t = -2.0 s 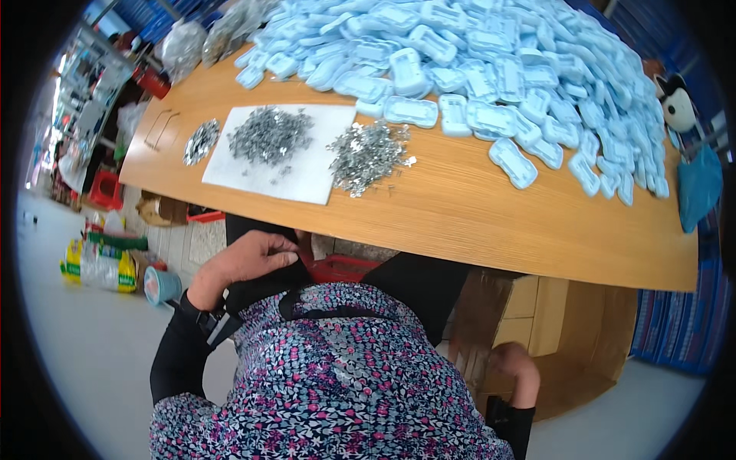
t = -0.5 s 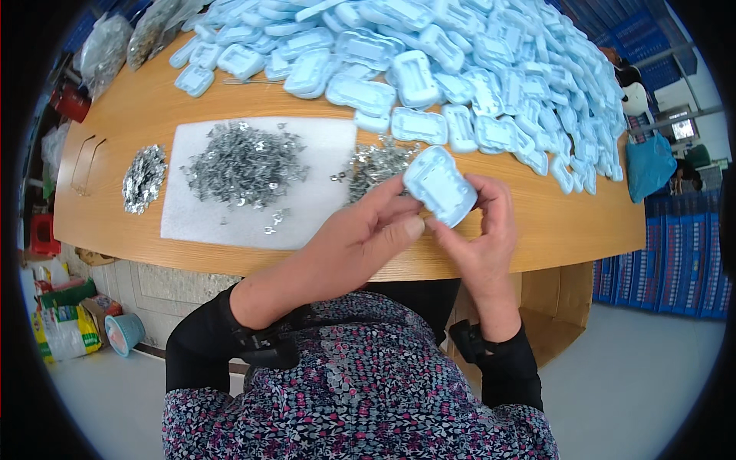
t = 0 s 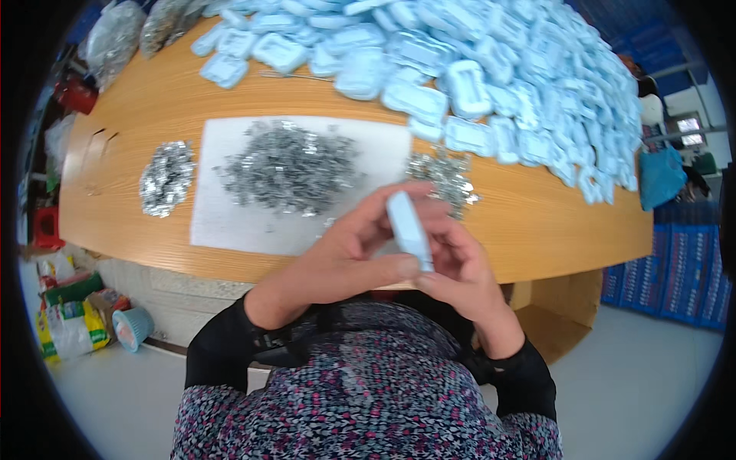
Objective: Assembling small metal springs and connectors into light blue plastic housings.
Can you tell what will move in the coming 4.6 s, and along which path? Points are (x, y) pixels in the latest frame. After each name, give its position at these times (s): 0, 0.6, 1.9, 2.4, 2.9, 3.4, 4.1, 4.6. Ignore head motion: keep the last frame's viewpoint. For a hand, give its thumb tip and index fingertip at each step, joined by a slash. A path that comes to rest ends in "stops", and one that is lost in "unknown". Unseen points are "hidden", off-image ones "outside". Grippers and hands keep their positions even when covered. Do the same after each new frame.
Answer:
light blue plastic housing: (408, 231) (335, 238) (368, 276) (363, 246) (361, 231) (392, 204) (399, 282) (395, 260)
small thin screwdriver: (301, 77) (301, 77) (509, 227) (510, 233) (508, 213) stops
left hand: (418, 265)/(428, 186) (314, 253)/(317, 215) (365, 254)/(396, 254) (353, 210)/(399, 227) (349, 204)/(398, 219) (371, 211)/(424, 184) (417, 309)/(432, 285) (420, 286)/(430, 244)
right hand: (414, 282)/(417, 225) (425, 165)/(414, 155) (519, 208)/(518, 201) (506, 201)/(505, 192) (492, 201)/(492, 193) (439, 274)/(426, 254) (488, 207)/(490, 195) (488, 198)/(490, 192)

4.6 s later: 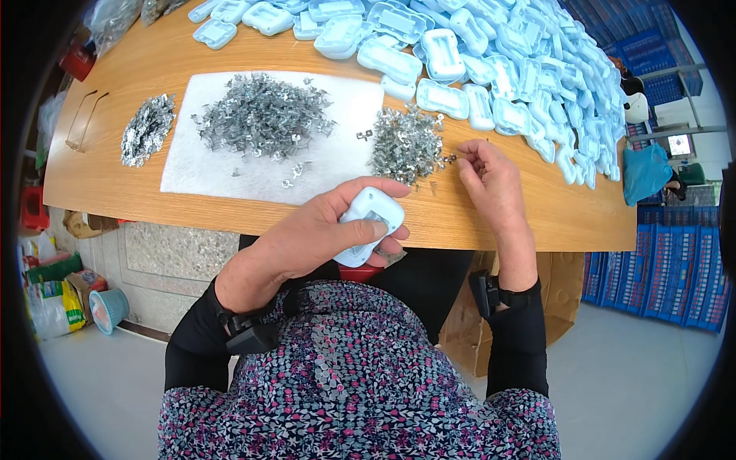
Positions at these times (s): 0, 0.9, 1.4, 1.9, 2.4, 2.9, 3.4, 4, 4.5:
light blue plastic housing: (368, 227) (378, 177) (375, 177) (392, 132) (374, 146) (385, 190) (388, 195) (393, 200) (404, 217)
small metal spring contact: (452, 158) (418, 181) (406, 181) (426, 155) (410, 168) (396, 160) hidden hidden hidden
left hand: (386, 229)/(400, 191) (402, 170)/(404, 144) (397, 173)/(401, 149) (409, 150)/(393, 106) (396, 157)/(388, 120) (360, 141)/(403, 154) (367, 150)/(404, 162) (374, 151)/(412, 161) (392, 191)/(407, 167)
right hand: (464, 160)/(466, 155) (433, 193)/(432, 178) (417, 192)/(416, 175) (435, 162)/(426, 139) (421, 170)/(413, 161) (411, 178)/(411, 167) (422, 199)/(407, 170) (438, 181)/(434, 161) (425, 189)/(416, 175)

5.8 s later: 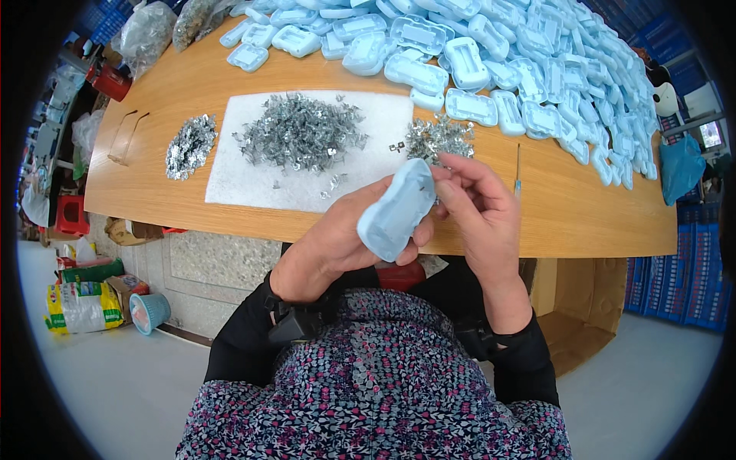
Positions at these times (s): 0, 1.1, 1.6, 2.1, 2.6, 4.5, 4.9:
light blue plastic housing: (397, 209) (541, 173) stops
thin metal-framed eyeglasses: (127, 138) (119, 138) (116, 94) (309, 237) (383, 218) (531, 387) (545, 416)
left hand: (397, 172)/(435, 184) (130, 138)/(127, 134) (106, 57)/(128, 40) (344, 52)/(385, 58) (367, 71)/(393, 61) (244, 455)/outside unknown
right hand: (444, 189)/(441, 169) (566, 158)/(575, 144) (439, 123)/(428, 98) (494, 251)/(479, 169) (474, 271)/(453, 263) unknown

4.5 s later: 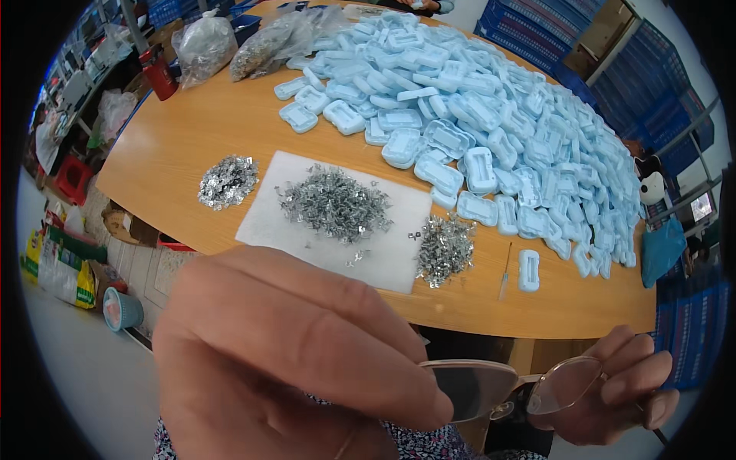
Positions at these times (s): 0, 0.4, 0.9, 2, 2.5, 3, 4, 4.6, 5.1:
light blue plastic housing: (529, 270) (529, 270) (529, 270) (529, 270) (529, 270) (529, 270) (529, 270) (527, 269) (469, 276)
thin metal-framed eyeglasses: (520, 383) (542, 409) (578, 443) hidden hidden hidden hidden hidden hidden
left hand: (374, 422)/outside outside outside unknown
right hand: (628, 400)/(638, 413) (638, 434)/(635, 443) unknown

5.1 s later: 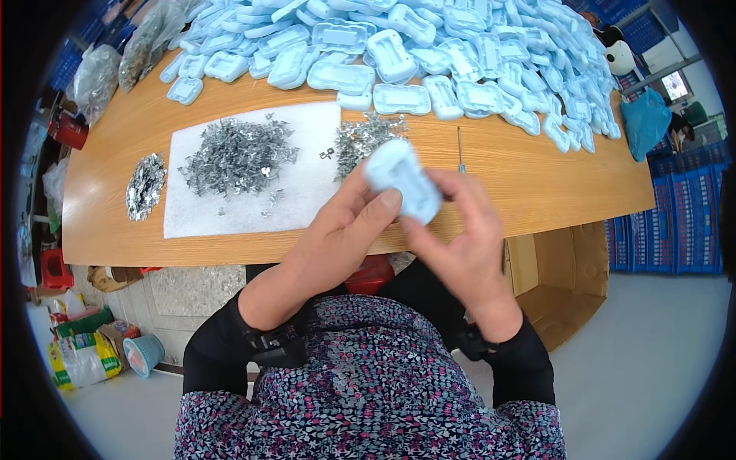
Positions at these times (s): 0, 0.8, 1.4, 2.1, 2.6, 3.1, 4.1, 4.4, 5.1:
light blue plastic housing: (404, 183) (322, 200) (332, 180) (312, 273) (266, 279) (264, 226) (281, 226) (287, 229) (302, 235)
small thin screwdriver: (460, 155) (461, 158) (435, 163) stops
small metal spring contact: hidden hidden hidden (266, 213) (266, 215) (279, 208) (300, 218) (290, 197) (290, 210)
left hand: (389, 195)/(392, 152) (286, 158)/(352, 162) (281, 159)/(348, 135) (321, 261)/(352, 239) (264, 267)/(301, 246) (271, 218)/(276, 178) (289, 219)/(298, 183) (256, 193)/(303, 182) (277, 197)/(319, 195)
right hand: (414, 216)/(432, 172) (466, 172)/(474, 158) (377, 209)/(364, 194) (357, 197)/(351, 183) (284, 206)/(279, 205) (299, 214)/(294, 202) (311, 215)/(312, 206) (305, 206)/(305, 193) (311, 217)/(307, 207)

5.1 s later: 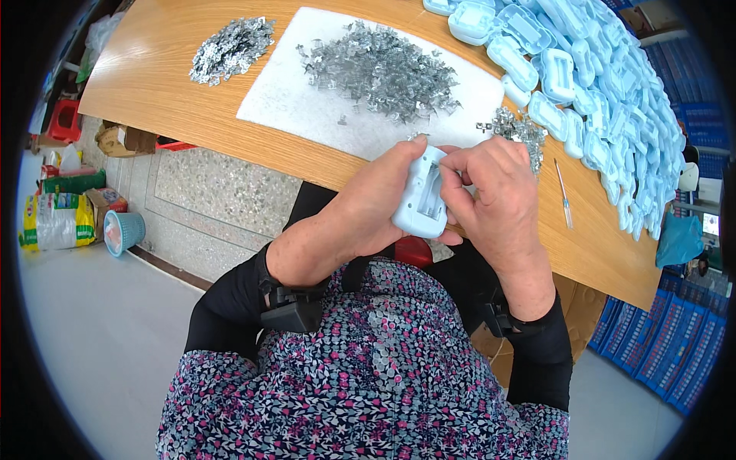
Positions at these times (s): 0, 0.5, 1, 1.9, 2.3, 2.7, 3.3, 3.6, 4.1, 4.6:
light blue plastic housing: (424, 192) (421, 191) (424, 195) (448, 195) (453, 192) (414, 167) (414, 175) (375, 203) (287, 176) (275, 165)
left hand: (421, 140)/(461, 161) (419, 137)/(467, 149) (426, 133)/(470, 134) (439, 176)/(458, 143) (442, 165)/(466, 130) (423, 133)/(456, 129) (424, 145)/(460, 132) (382, 165)/(416, 145) (263, 142)/(301, 121) (258, 137)/(290, 115)
right hand: (451, 181)/(457, 170) (460, 190)/(465, 174) (461, 175)/(463, 161) (474, 158)/(467, 157) (481, 158)/(470, 152) (462, 159)/(460, 148) (459, 153)/(463, 152) (466, 147)/(464, 135) (331, 75)/(328, 68) (268, 56)/(279, 52)

